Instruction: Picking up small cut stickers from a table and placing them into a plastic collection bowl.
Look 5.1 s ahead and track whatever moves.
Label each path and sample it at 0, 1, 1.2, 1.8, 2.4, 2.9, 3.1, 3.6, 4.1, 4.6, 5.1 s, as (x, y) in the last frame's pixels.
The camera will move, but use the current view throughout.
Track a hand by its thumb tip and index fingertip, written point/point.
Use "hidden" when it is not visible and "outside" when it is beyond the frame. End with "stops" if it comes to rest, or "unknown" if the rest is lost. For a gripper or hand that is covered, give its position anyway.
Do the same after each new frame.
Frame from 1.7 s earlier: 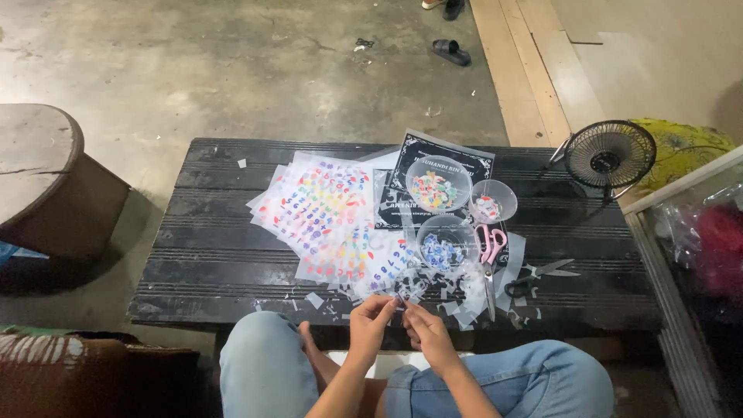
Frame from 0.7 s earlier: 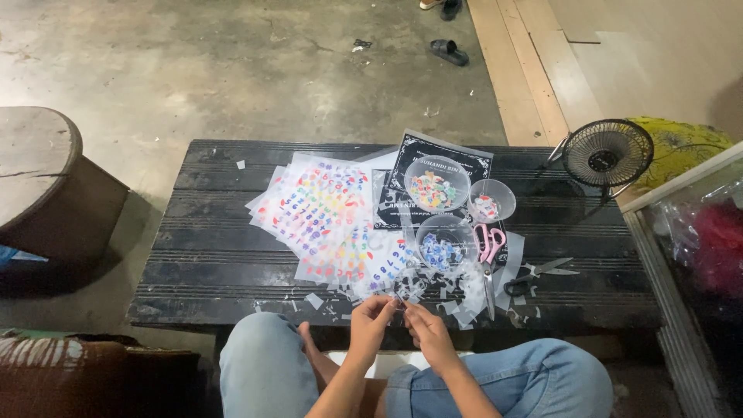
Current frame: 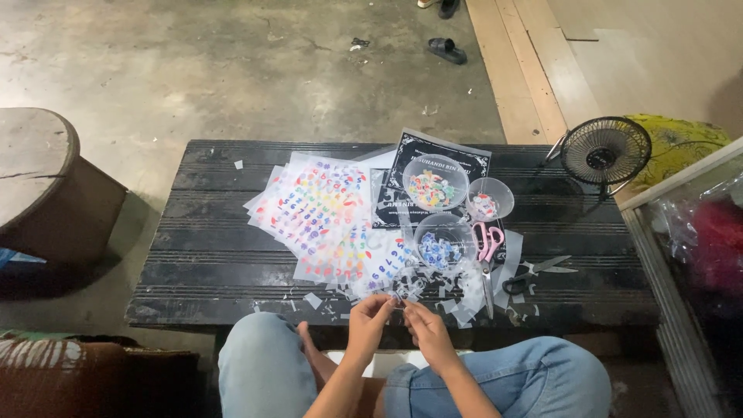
small dark metal snips: (401, 303) (398, 301) (397, 301) (398, 303) (408, 295) (421, 304) (422, 303) (418, 301) (415, 310) stops
small cut sticker piece: (395, 302) (392, 300) (391, 299) (392, 300) (399, 305) (404, 308) (408, 308) (404, 308) stops
left hand: (394, 299)/(398, 304) (392, 297)/(393, 301) (389, 296)/(391, 302) (391, 299)/(392, 305) (395, 304)/(393, 311) (401, 305)/(404, 309) (406, 312)/(405, 309) (401, 306)/(403, 309) (399, 310)/(394, 321) stops
right hand: (408, 310)/(400, 299) (409, 309)/(395, 307) (409, 309)/(394, 310) (408, 311)/(395, 313) (414, 306)/(400, 303) (409, 308)/(406, 310) (411, 309)/(410, 308) (408, 309)/(406, 310) (403, 312)/(402, 317) stops

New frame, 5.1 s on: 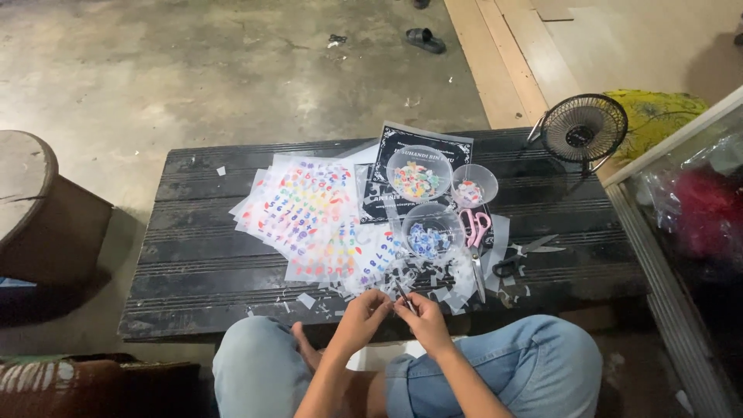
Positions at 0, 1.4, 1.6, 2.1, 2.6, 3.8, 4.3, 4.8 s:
small dark metal snips: (409, 302) (393, 298) (392, 296) (392, 296) (393, 296) (411, 295) stops

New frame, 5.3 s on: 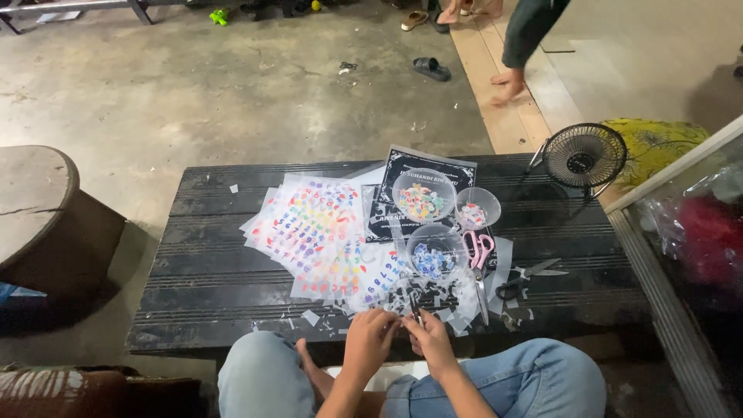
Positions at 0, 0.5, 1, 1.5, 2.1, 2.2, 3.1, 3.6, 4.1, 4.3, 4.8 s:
small dark metal snips: (417, 312) (423, 316) (405, 323) (400, 320) (418, 316) (419, 316) (417, 314) (408, 307) (396, 313) stops
small cut sticker piece: (402, 318) (405, 324) (389, 312) (393, 316) (401, 322) (401, 322) (402, 321) (393, 313) (385, 308) (386, 309) (392, 314)
left hand: (399, 323)/(397, 322) (405, 326)/(408, 334) (384, 308)/(387, 320) (392, 313)/(396, 323) (401, 324)/(402, 333) (401, 324)/(401, 334) (400, 323)/(399, 332) (388, 313)/(390, 320) (381, 305)/(384, 317) (385, 307)/(391, 318) (392, 310)/(396, 323)
right hand: (406, 317)/(407, 322) (407, 320)/(407, 324) (407, 315)/(395, 327) (405, 316)/(399, 331) (406, 319)/(404, 323) (405, 320)/(404, 324) (405, 320)/(404, 323) (414, 311)/(398, 313) (404, 320)/(388, 313) (403, 321)/(388, 315) (404, 321)/(391, 310)

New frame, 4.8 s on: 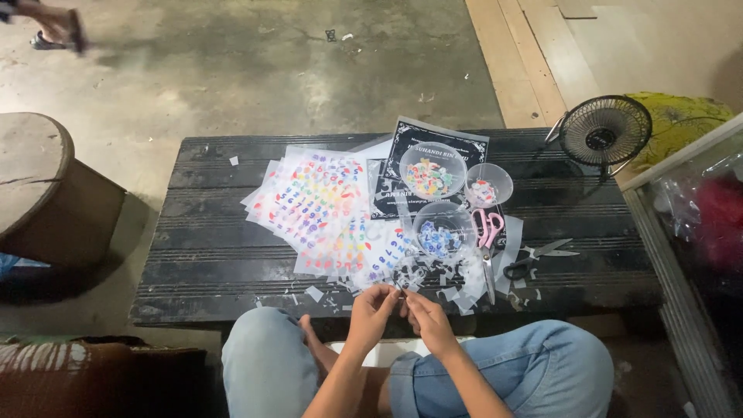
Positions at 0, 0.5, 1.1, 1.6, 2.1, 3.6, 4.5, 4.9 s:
small dark metal snips: (403, 294) (403, 293) (401, 292) (401, 292) (401, 292) (401, 293) (404, 294) (414, 283)
right hand: (410, 300)/(396, 288) (410, 300)/(396, 290) (409, 299)/(403, 314) (410, 298)/(406, 315) (410, 298)/(399, 309) (410, 299)/(397, 303) (409, 300)/(404, 315) (416, 294)/(416, 309)

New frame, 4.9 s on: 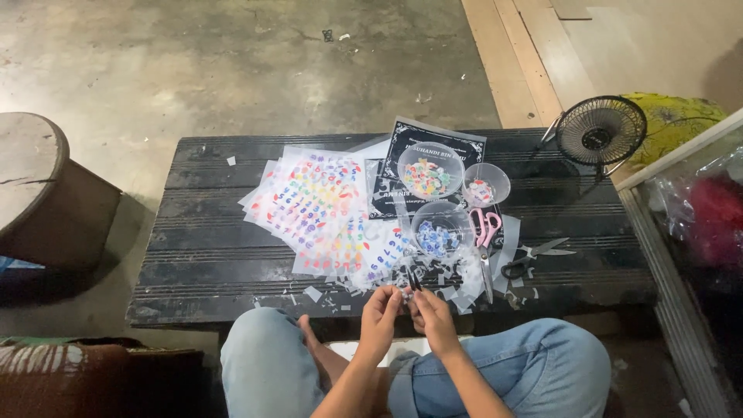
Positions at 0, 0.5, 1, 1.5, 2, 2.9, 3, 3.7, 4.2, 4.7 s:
small dark metal snips: (413, 283) (422, 297) (421, 302) (430, 295) (427, 295) (406, 297) stops
right hand: (416, 294)/(415, 309) (414, 297)/(409, 297) (413, 300)/(410, 293) (419, 295)/(415, 299) (418, 297)/(414, 302) (412, 298)/(411, 316) (412, 297)/(413, 317) (412, 297)/(415, 318) (411, 298)/(413, 318) (411, 297)/(403, 314)

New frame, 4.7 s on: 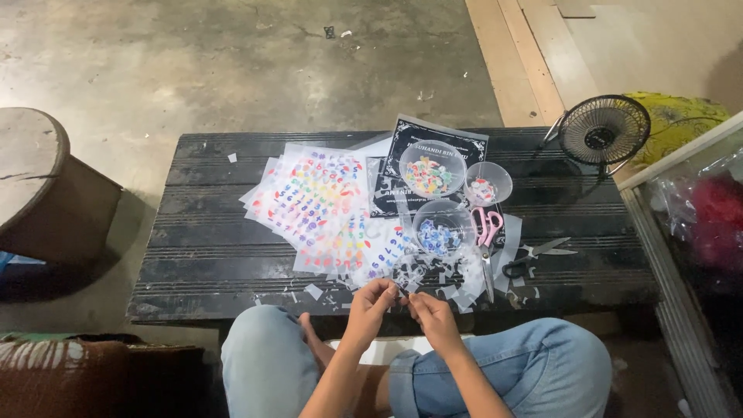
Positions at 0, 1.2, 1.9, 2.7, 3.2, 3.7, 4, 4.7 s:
small dark metal snips: (404, 293) (406, 295) (429, 292) (426, 292) (425, 296) (424, 298) (426, 293) (488, 215)
small cut sticker piece: (398, 290) (401, 292) (415, 305) (412, 299) (411, 298) (409, 295) (413, 292) (476, 215)
left hand: (393, 286)/(396, 295) (398, 288)/(402, 297) (413, 305)/(407, 317) (407, 299)/(405, 310) (407, 299)/(406, 309) (403, 294)/(406, 300) (400, 292)/(401, 299) (399, 284)/(400, 296)
right hand: (413, 296)/(404, 312) (414, 295)/(416, 316) (419, 295)/(417, 303) (416, 298)/(413, 306) (417, 299)/(420, 314) (415, 299)/(408, 300) (418, 295)/(411, 292) (474, 218)/(474, 225)

